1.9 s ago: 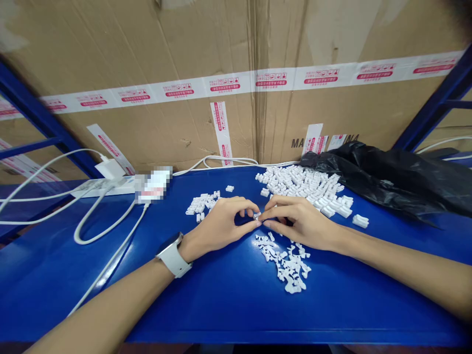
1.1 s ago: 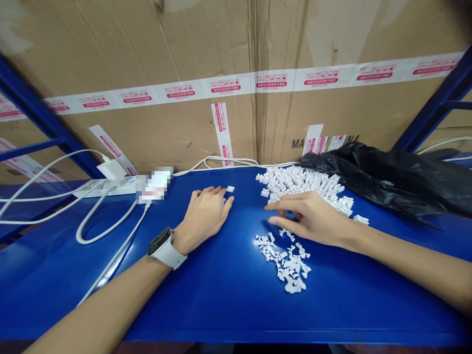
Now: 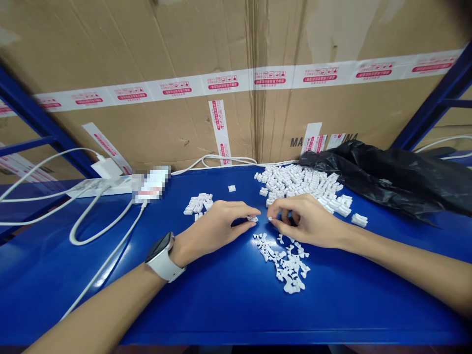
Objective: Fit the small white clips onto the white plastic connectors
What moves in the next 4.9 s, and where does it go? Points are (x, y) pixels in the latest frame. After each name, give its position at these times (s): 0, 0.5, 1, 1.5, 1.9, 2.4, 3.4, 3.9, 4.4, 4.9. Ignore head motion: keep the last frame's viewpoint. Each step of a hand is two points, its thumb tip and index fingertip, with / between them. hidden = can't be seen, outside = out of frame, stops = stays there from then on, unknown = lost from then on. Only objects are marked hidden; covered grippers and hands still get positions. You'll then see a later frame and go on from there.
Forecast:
small white clip: (270, 218) (271, 214) (267, 215) (263, 215) hidden hidden hidden hidden hidden (265, 209)
left hand: (255, 222)/(266, 217) (257, 221)/(267, 216) (259, 222)/(268, 210) (263, 224)/(268, 196) (262, 224)/(268, 197) (262, 223)/(271, 200) (262, 224)/(270, 202) (262, 223)/(267, 209) (262, 223)/(266, 210) (262, 223)/(266, 219)
right hand: (277, 222)/(270, 225) (270, 219)/(270, 215) (268, 219)/(269, 219) (266, 217)/(262, 219) (266, 217)/(261, 225) (271, 221)/(265, 229) (270, 216)/(265, 226) (273, 217)/(263, 223) (272, 217)/(262, 221) (274, 214)/(268, 214)

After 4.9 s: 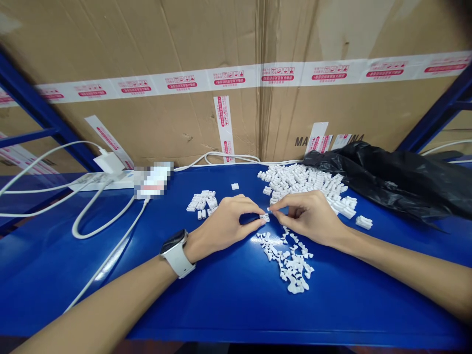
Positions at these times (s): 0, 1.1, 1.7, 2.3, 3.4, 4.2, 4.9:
right hand: (278, 213)/(271, 214) (271, 217)/(267, 220) (273, 222)/(264, 223) (272, 239)/(269, 240) (271, 221)/(265, 227) (270, 218)/(265, 214) (271, 218)/(265, 215)

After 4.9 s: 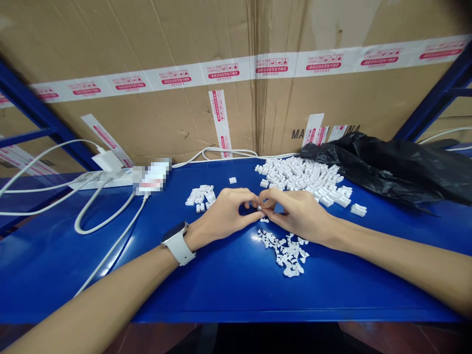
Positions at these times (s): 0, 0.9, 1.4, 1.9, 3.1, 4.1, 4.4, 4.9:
left hand: (263, 214)/(260, 211) (262, 213)/(257, 212) (262, 213)/(254, 213) (262, 213)/(258, 211) (261, 213)/(258, 213) (232, 190)/(232, 188) (231, 192)/(238, 189) (231, 197)/(227, 189)
right hand: (268, 208)/(262, 206) (268, 210)/(259, 206) (270, 209)/(255, 205) (273, 210)/(255, 201) (274, 209)/(253, 201) (268, 229)/(264, 222) (272, 223)/(267, 223) (273, 213)/(270, 215)

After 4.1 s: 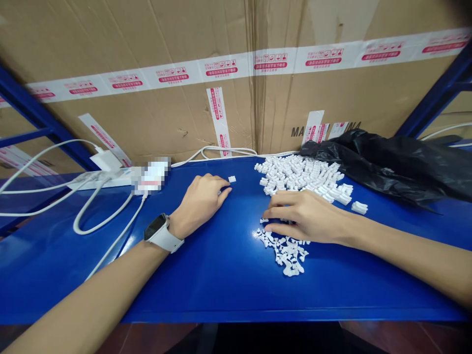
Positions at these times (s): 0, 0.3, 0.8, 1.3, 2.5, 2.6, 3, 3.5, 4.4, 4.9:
white plastic connector: hidden hidden (222, 194) (257, 203) (257, 209) (258, 209) (259, 209) stops
small white clip: (263, 220) (263, 219) (264, 212) (266, 204) (264, 206) (263, 206) (261, 207) hidden hidden hidden
left hand: (231, 189)/(232, 187) (231, 191)/(238, 188) (230, 196)/(227, 188) (254, 205)/(262, 202) (256, 212)/(263, 210) (256, 212)/(263, 205) (260, 213)/(265, 196) (260, 214)/(266, 199) stops
right hand: (268, 228)/(264, 221) (271, 222)/(267, 222) (273, 212)/(269, 214) (275, 208)/(271, 210) (268, 208)/(261, 208) (269, 207)/(262, 207) (266, 209)/(261, 212) (267, 210)/(259, 214) (265, 209)/(261, 214) (270, 209)/(263, 213)

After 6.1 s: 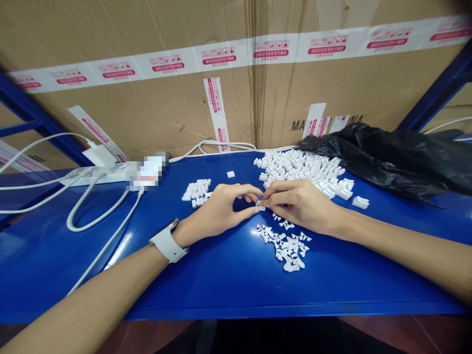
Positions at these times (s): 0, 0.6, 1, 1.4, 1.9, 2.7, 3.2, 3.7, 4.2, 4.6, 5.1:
white plastic connector: (260, 206) (259, 204) (260, 204) (259, 204) (260, 205) (268, 194) hidden hidden hidden (269, 194) (269, 194)
left hand: (260, 209)/(266, 198) (259, 208)/(261, 200) (261, 208)/(259, 204) (260, 208)/(259, 204) (261, 208)/(260, 204) (224, 176)/(220, 165) (231, 185)/(222, 182) (240, 201)/(249, 200) (241, 206)/(243, 196) (243, 205)/(244, 199) (246, 205)/(248, 199)
right hand: (269, 204)/(263, 212) (267, 202)/(262, 211) (267, 202)/(263, 210) (266, 202)/(262, 210) (267, 201)/(260, 209) (270, 196)/(268, 194) (269, 217)/(263, 220) (272, 219)/(265, 222) (270, 212)/(266, 214) (278, 186)/(268, 185) (274, 192)/(267, 192)

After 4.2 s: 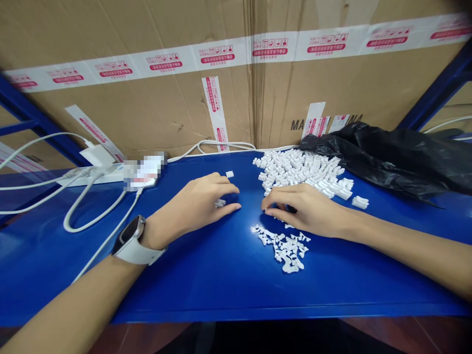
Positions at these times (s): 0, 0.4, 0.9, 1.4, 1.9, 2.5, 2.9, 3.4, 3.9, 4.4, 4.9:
white plastic connector: (221, 204) (222, 204) (224, 205) (225, 206) (226, 207) (228, 202) (242, 202) (248, 206) (254, 207) (257, 209) (258, 209)
left hand: (240, 207)/(242, 196) (242, 205)/(243, 200) (245, 206)/(247, 200) (246, 206)/(247, 201) (247, 213)/(251, 204) (236, 209)/(231, 204) (244, 205)/(255, 203) (247, 210)/(252, 209) (251, 210)/(257, 210) (258, 213)/(257, 191) (260, 213)/(262, 185)
right hand: (269, 212)/(265, 214) (277, 186)/(268, 185) (274, 192)/(266, 193) (275, 194)/(264, 194) (275, 197)/(267, 200) (270, 225)/(267, 212) (273, 219)/(267, 221) (271, 212)/(263, 211) (269, 207)/(262, 210) (264, 205)/(258, 209) (261, 206)/(257, 211)

